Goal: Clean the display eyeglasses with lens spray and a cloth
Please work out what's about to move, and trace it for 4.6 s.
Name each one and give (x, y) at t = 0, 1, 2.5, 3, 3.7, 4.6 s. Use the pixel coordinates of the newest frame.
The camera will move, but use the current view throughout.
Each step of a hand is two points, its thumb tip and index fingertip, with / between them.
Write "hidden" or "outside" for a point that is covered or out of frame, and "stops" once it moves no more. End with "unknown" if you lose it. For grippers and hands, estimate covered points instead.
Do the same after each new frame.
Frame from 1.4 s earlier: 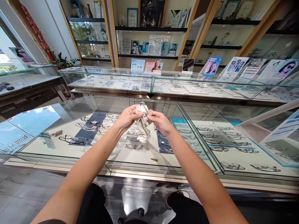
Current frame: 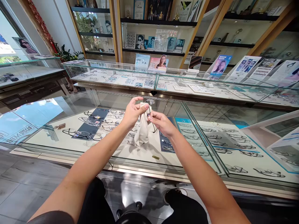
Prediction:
thin metal-framed eyeglasses: (149, 114) (161, 108) (151, 115) (153, 103) stops
cream cleaning cloth: (142, 128) (150, 133) stops
left hand: (149, 105)/(141, 99) (148, 109)/(147, 106) (154, 117)/(152, 103) (146, 106)/(136, 93) (148, 105)/(137, 97) (147, 105)/(138, 96)
right hand: (148, 118)/(150, 122) (162, 107)/(163, 111) (157, 113)/(159, 118) (167, 112)/(177, 98) (161, 108)/(167, 100) (162, 107)/(166, 100)

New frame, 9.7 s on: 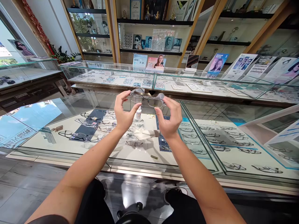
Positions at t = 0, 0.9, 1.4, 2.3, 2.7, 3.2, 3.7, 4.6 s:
thin metal-framed eyeglasses: (147, 100) (146, 100) (147, 102) (149, 102) (148, 103) (149, 107) (149, 114) (92, 111)
left hand: (141, 103)/(131, 92) (142, 104)/(130, 94) (144, 106)/(132, 97) (144, 106)/(133, 96) (144, 105)/(133, 93) (143, 106)/(141, 97) (147, 113)/(150, 113) (62, 124)/(63, 126)
right hand: (156, 109)/(161, 99) (159, 107)/(163, 97) (168, 102)/(165, 102) (168, 103)/(167, 100) (165, 103)/(165, 101) (151, 112)/(152, 100) (149, 116)/(150, 112) (87, 119)/(103, 118)

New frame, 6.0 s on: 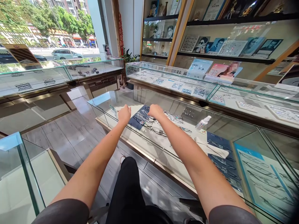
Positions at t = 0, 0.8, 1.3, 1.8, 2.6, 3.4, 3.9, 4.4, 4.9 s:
thin metal-framed eyeglasses: (146, 114) (161, 106) (220, 118) (226, 121) (219, 123) (212, 122) (219, 124) (234, 126) (250, 126)
left hand: (129, 108)/(128, 109) (125, 111)/(126, 104) (149, 103)/(150, 97) (199, 116)/(207, 110) (207, 124)/(209, 124) (218, 126)/(206, 124) (210, 121)/(203, 121) (204, 112)/(201, 113) (214, 125)/(206, 120)
right hand: (150, 115)/(149, 113) (162, 106)/(163, 109) (222, 121)/(221, 124) (229, 123)/(228, 125) (228, 126)/(223, 125) (217, 124)/(213, 126) (226, 125)/(224, 128) (245, 128)/(240, 132) (259, 123)/(252, 128)

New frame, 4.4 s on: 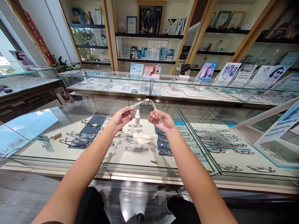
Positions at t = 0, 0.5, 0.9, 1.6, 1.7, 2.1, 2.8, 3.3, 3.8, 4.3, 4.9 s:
thin metal-framed eyeglasses: (153, 112) (162, 109) (163, 108) (157, 105) (157, 106) (150, 109) (151, 108) (156, 106) (154, 108) (142, 115) (149, 111)
small white lens spray bottle: (137, 118) (137, 118) (137, 118) (138, 118) (138, 116) (142, 120) (141, 119) (140, 118) (130, 111) (125, 112) (125, 111)
left hand: (131, 108)/(131, 110) (140, 117)/(137, 114) (136, 114)/(135, 111) (140, 122)/(140, 118) (139, 119)/(139, 117) (146, 122)/(148, 118) (142, 118)/(145, 117) (140, 119)/(140, 121) (139, 111)/(138, 109) (130, 106)/(136, 102) (130, 105)/(132, 106)
right hand: (156, 112)/(157, 116) (163, 105)/(163, 110) (163, 104)/(163, 109) (159, 105)/(160, 107) (158, 105)/(159, 107) (151, 109)/(152, 111) (152, 109)/(153, 111) (157, 106)/(158, 107) (156, 108)/(157, 110) (141, 119)/(142, 122) (149, 110)/(150, 112)

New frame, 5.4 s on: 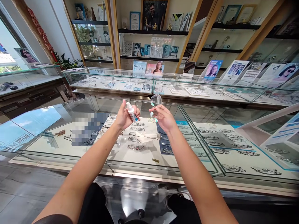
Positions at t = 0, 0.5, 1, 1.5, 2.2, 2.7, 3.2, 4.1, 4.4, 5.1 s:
thin metal-framed eyeglasses: (156, 108) (140, 116) (139, 116) (148, 111) (158, 107) (157, 108) (160, 106) stops
cream cleaning cloth: (148, 136) (148, 136) (148, 136) (148, 136) (148, 136) (148, 136) (148, 136) (148, 136) (148, 136) (147, 130)
small white lens spray bottle: (132, 112) (129, 114) (129, 115) (139, 119) (137, 112) (138, 116) stops
left hand: (124, 96)/(133, 113) (136, 107)/(132, 121) (136, 108)/(132, 120) (145, 115)/(136, 125) (139, 116)/(139, 114) (138, 121)/(138, 117) (136, 112)/(138, 108) (151, 130)/(156, 130) (152, 131)/(155, 131) (148, 120)/(148, 121)
right hand: (155, 107)/(157, 110) (140, 117)/(142, 121) (140, 118)/(143, 122) (148, 110)/(149, 114) (157, 104)/(160, 107) (156, 104)/(159, 108) (159, 103)/(161, 106) stops

